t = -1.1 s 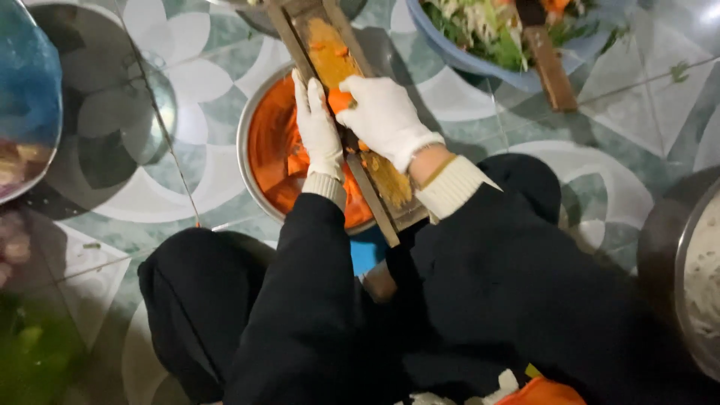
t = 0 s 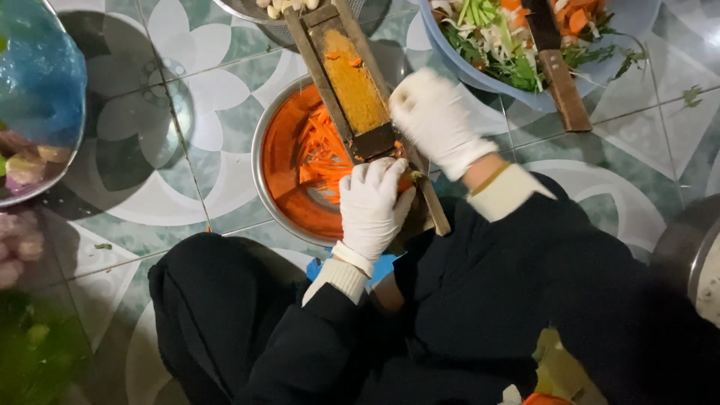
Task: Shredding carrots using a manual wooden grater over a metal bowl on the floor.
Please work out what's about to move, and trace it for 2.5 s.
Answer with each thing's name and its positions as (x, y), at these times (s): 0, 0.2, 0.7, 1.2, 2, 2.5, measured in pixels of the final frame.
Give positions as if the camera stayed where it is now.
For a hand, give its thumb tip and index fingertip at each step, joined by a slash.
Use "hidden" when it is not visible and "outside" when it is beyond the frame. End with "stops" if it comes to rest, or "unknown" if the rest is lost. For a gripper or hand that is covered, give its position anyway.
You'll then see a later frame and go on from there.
wooden grater: (364, 121) (364, 121) (364, 121) (374, 119) (387, 165) (381, 157)
carrot end with green stem: (407, 180) (342, 157) hidden hidden hidden hidden
left hand: (413, 191)/(406, 161) (352, 166)/(342, 144) (331, 173)/(306, 152) (338, 176)/(315, 155) (234, 142)/(308, 100) (228, 160)/(273, 133)
right hand: (400, 97)/(404, 106) (487, 60)/outside (386, 178)/(391, 177) (382, 229)/(406, 162) (483, 221)/(463, 209) (484, 232)/(470, 199)

